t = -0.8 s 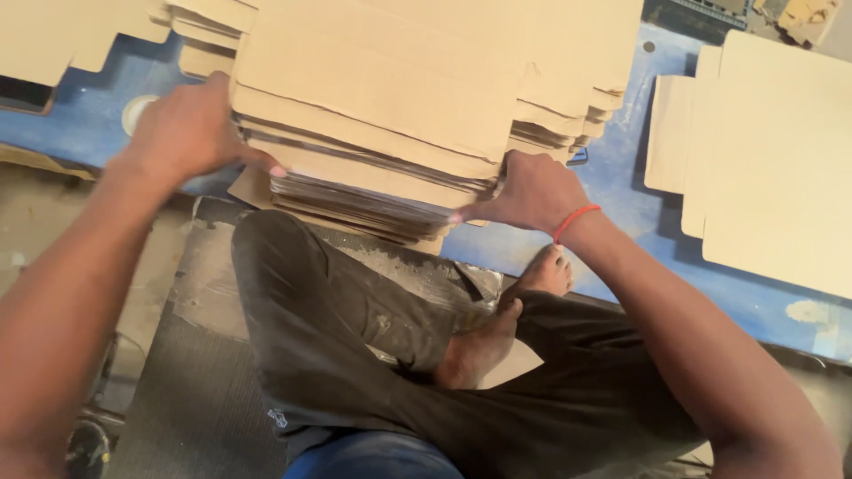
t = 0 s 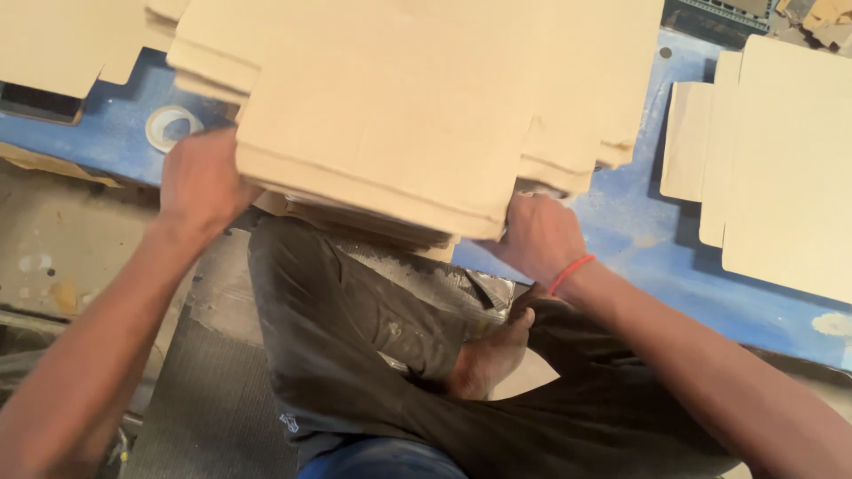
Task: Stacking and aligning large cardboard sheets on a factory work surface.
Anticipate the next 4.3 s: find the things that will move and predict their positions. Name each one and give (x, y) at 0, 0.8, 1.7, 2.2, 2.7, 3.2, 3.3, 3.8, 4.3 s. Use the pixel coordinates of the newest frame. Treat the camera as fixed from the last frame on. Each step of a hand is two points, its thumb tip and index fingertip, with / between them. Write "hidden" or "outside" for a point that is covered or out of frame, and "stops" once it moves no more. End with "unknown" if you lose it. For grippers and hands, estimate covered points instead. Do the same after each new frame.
thick stack of large cardboard sheets: (402, 64) (397, 29) outside (384, 4) (391, 15) (407, 3) (360, 14) outside outside
left hand: (278, 172)/(256, 148) (280, 189)/(246, 134) unknown
right hand: (468, 238)/(499, 207) (459, 231)/(503, 217) (451, 244)/(462, 152) (623, 73)/(606, 67) (527, 137)/(581, 92) (490, 237)/(497, 157) (497, 238)/(506, 169) (522, 236)/(519, 166) (524, 247)/(521, 174)

